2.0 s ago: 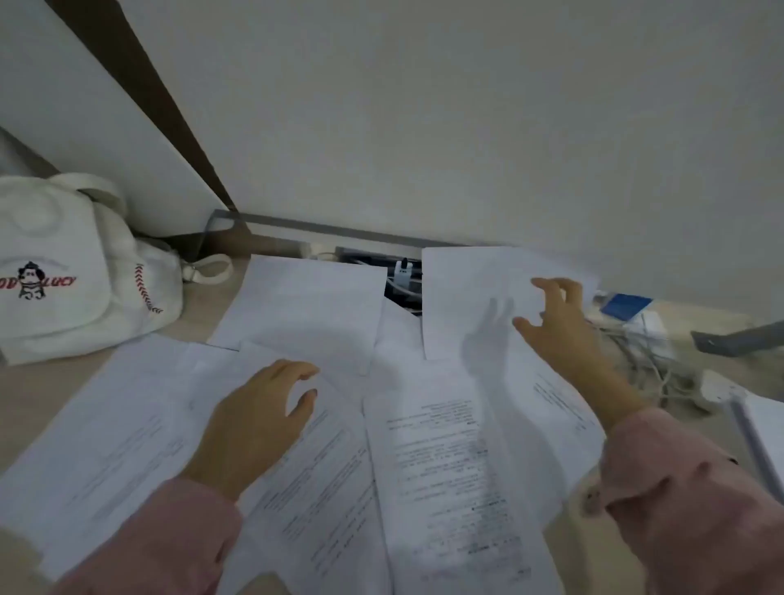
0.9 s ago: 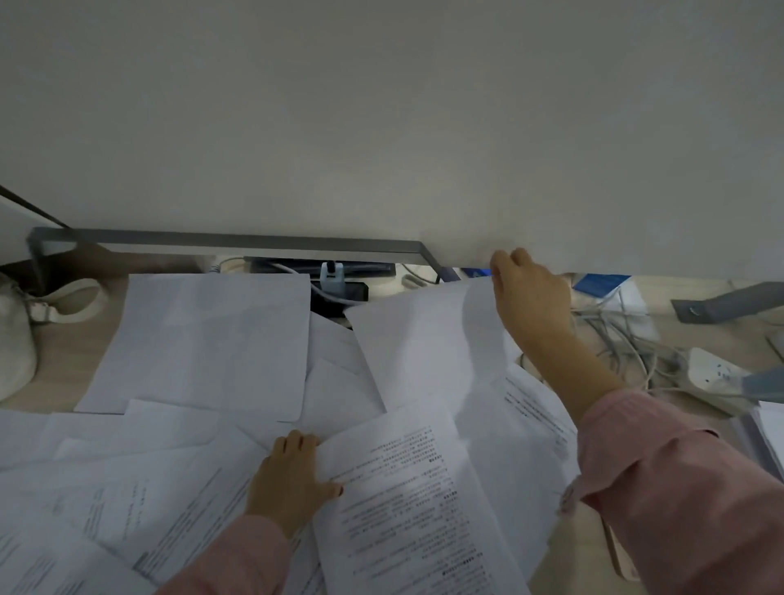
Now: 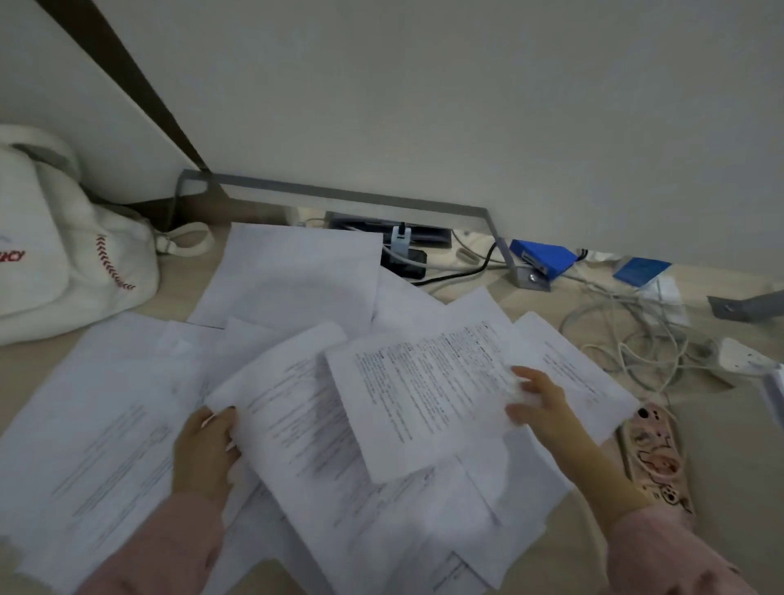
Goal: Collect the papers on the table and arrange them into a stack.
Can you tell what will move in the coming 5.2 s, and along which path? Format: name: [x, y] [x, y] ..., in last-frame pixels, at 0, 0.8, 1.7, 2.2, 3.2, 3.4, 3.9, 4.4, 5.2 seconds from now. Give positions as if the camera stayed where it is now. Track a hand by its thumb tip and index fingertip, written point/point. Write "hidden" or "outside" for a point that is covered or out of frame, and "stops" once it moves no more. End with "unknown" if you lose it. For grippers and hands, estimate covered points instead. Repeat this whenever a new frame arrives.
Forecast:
white sheet with dense printed text: [429, 383] [351, 438] [252, 445] [272, 448] [329, 493] [332, 467] [203, 467] [173, 464] [180, 462]
white printed sheet: [325, 448] [214, 436] [153, 459] hidden hidden hidden hidden hidden hidden
white printed sheet: [104, 460] [104, 460] [104, 460] [104, 460] [179, 500] [168, 501] [116, 494] hidden hidden
white sheet with boxed text: hidden hidden hidden hidden hidden hidden [328, 466] [307, 469] [281, 374]
left hand: [235, 408]/[240, 406] [131, 510]/[148, 502] [171, 576]/[190, 549] [139, 535]/[149, 533] [191, 451]/[203, 418] [177, 430]/[174, 427] [95, 415]/[114, 418] [106, 433]/[118, 415] [99, 445]/[111, 432]
right hand: [511, 410]/[508, 375] [429, 494]/[406, 475] [343, 468]/[322, 442] [313, 509]/[303, 514] [365, 495]/[365, 485] [367, 480]/[365, 463] [249, 444]/[246, 434] [339, 423]/[366, 397] [371, 333]/[373, 336]

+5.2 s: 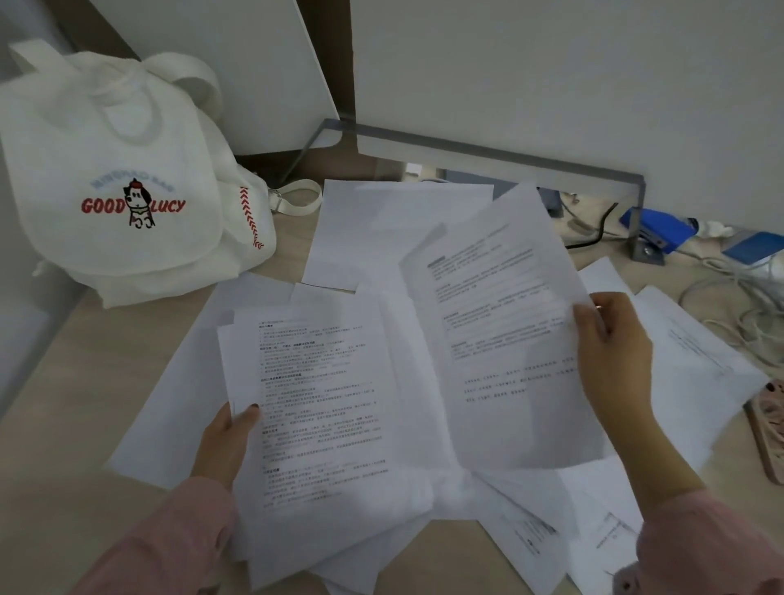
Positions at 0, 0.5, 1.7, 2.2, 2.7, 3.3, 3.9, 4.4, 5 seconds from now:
white sheet with dense printed text: [325, 423] [262, 431] hidden hidden hidden hidden hidden hidden hidden
white sheet with boxed text: [508, 337] [379, 404] [583, 404] [534, 434] [515, 431] [510, 439] [513, 453] [510, 479] [492, 447]
white sheet with boxed text: hidden hidden [666, 385] [683, 390] [684, 384] [691, 386] [596, 347] [524, 418] [614, 411]
white sheet with boxed text: hidden hidden hidden hidden hidden hidden [675, 330] [600, 404] [568, 336]
left hand: [259, 405]/[258, 392] [266, 406]/[271, 399] [484, 368]/[488, 347] [472, 412]/[462, 395] [453, 419]/[440, 402] [447, 418]/[430, 402] [447, 427]/[438, 416] [453, 425]/[450, 415] [446, 432]/[438, 420]
right hand: [585, 299]/[579, 303] [466, 361]/[449, 361] [679, 465]/[692, 465] [705, 433]/[693, 419] [712, 448]/[731, 407] [733, 420]/[734, 428] [659, 472]/[662, 458] [597, 464]/[576, 457] [693, 459]/[678, 447]

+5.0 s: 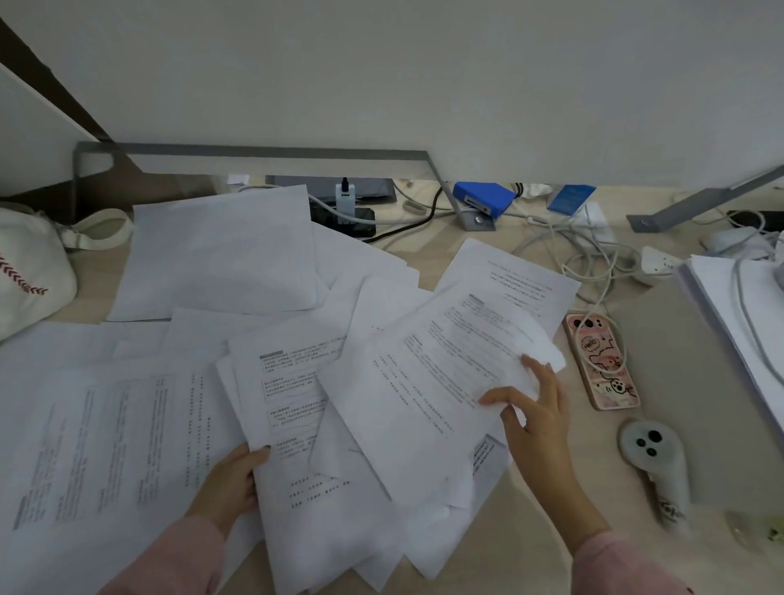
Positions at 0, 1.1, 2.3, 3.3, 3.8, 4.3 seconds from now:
white sheet with boxed text: [312, 448] [265, 375] hidden hidden hidden hidden
white sheet with boxed text: [441, 380] [340, 418] [346, 436] [301, 439] hidden hidden
white sheet with boxed text: [380, 319] [380, 319] [436, 381] [373, 378] [338, 421] [341, 432]
white printed sheet with title: [521, 288] [521, 288] [521, 288] [521, 288] [521, 288] [509, 339]
left hand: [276, 443]/[279, 431] [306, 465]/[297, 448] [288, 459]/[292, 443] [265, 424]/[292, 435] [300, 460]/[288, 444] [294, 466]/[289, 452]
right hand: [503, 410]/[481, 403] [401, 370]/[376, 366] [435, 289]/[441, 283] [448, 446]/[456, 456] [441, 456]/[445, 463] [511, 402]/[519, 405]

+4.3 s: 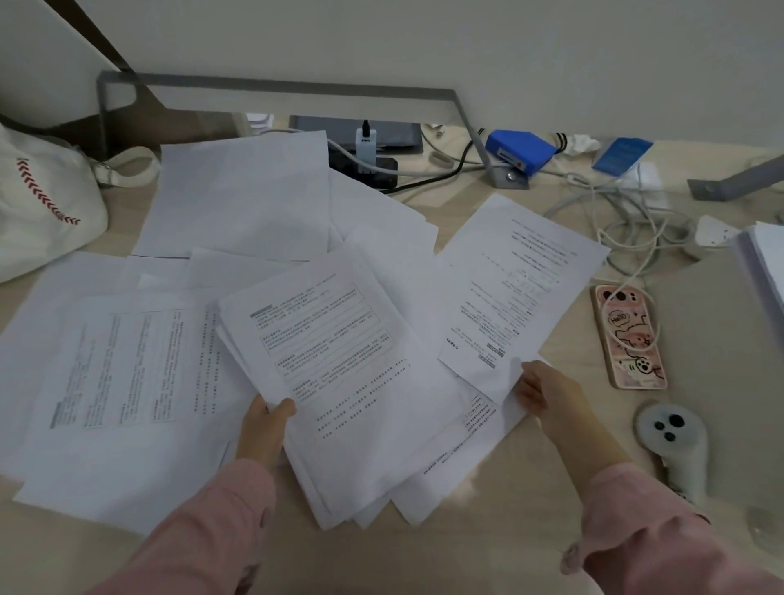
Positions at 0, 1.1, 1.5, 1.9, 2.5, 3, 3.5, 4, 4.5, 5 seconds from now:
white sheet with boxed text: [343, 380] [291, 376] [260, 356] [260, 365] hidden hidden hidden hidden hidden hidden
white printed sheet with title: [514, 294] [405, 339] [379, 355] [390, 342] [314, 383] [337, 316] [341, 305] [356, 292] [369, 302] [482, 377]
left hand: [294, 406]/[292, 393] [276, 370]/[303, 373] [294, 409]/[293, 388] [272, 407]/[279, 391] [297, 407]/[291, 381] [275, 361]/[270, 337] [266, 333]/[257, 296] [277, 331]/[274, 301] [297, 335]/[303, 308] [412, 350]/[420, 352]
right hand: [519, 369]/[526, 373] [373, 411]/[365, 411] [411, 393]/[406, 395] [482, 354]/[481, 348] [361, 487]/[361, 491] [414, 321]/[421, 292] [410, 323]/[403, 293] [422, 332]/[412, 306] [426, 346]/[415, 326] [557, 373]/[547, 376]

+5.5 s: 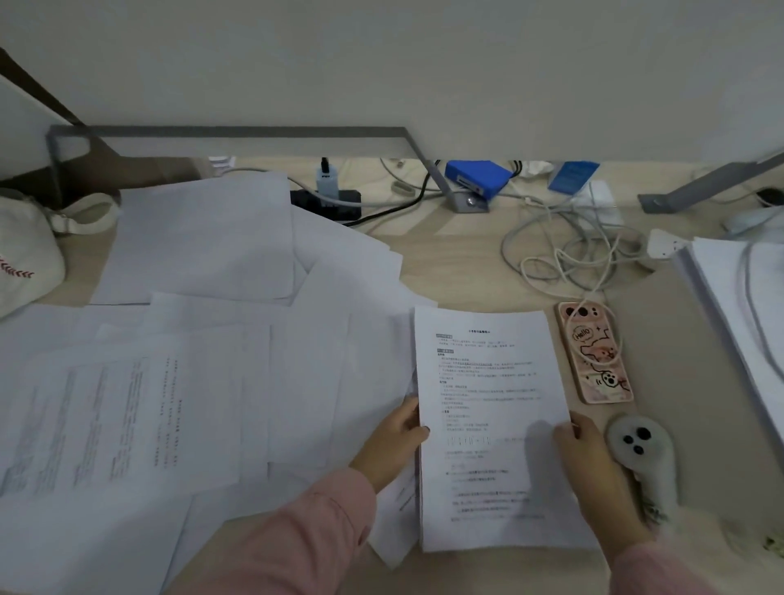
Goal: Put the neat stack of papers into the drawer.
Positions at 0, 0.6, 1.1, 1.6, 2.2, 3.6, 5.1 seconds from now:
white printed sheet with title: [496, 423] [441, 401] stops
white sheet with boxed text: [104, 420] [104, 420] [118, 423] [146, 400] [234, 312] [117, 494] hidden
white sheet with boxed text: hidden hidden hidden hidden hidden [211, 383] [124, 464]
left hand: [429, 427]/[445, 397] [243, 417]/[259, 400] [55, 490]/outside [21, 486]/outside outside [29, 518]/[41, 499] [66, 480]/[66, 462]
right hand: [560, 431]/[552, 416] [373, 382]/[372, 358] [244, 411]/[244, 413] [272, 374]/[270, 385] [320, 365]/[307, 363] [298, 391]/[294, 399] [214, 525]/[182, 525]

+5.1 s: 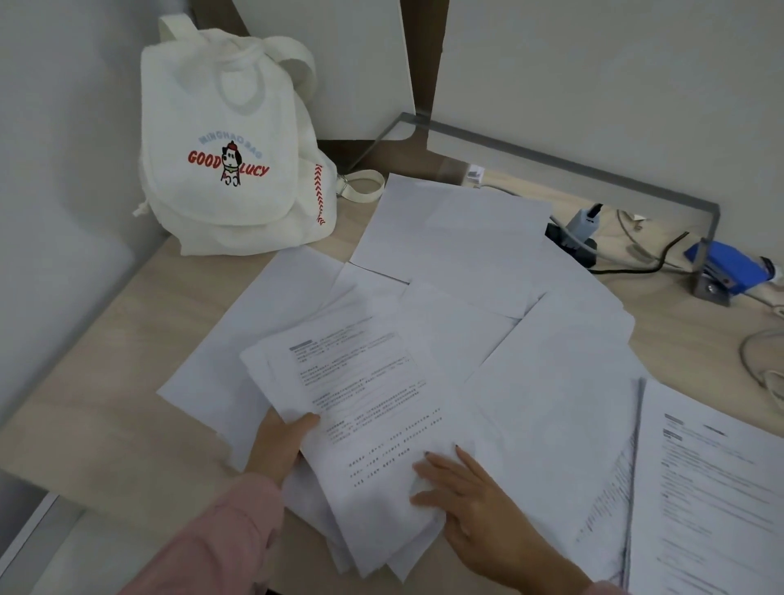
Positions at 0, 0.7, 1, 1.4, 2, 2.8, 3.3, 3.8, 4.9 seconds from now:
white sheet with boxed text: [368, 417] [346, 409] [333, 420] [343, 419] [307, 365] [330, 394] hidden hidden hidden
white sheet with underlined dense text: [551, 405] [551, 405] [552, 400] [526, 403] [446, 443] [438, 454] [351, 416] [355, 400] [369, 420]
white printed sheet with title: hidden hidden hidden hidden hidden hidden [501, 361] [501, 396] [421, 312]
left hand: [321, 410]/[312, 392] [292, 407]/[287, 392] [275, 409]/[273, 393] [286, 413]/[287, 401] [300, 423]/[302, 405] [281, 417]/[290, 398] [311, 408]/[308, 390] [298, 402]/[307, 393] [302, 404]/[306, 394]
right hand: [440, 510]/[413, 497] [474, 515]/[497, 448] [507, 495]/[504, 436] [520, 380]/[499, 374] [520, 442]/[507, 431] [505, 362]/[491, 357] [373, 326]/[367, 298] [495, 353]/[524, 328] [435, 392]/[432, 399]

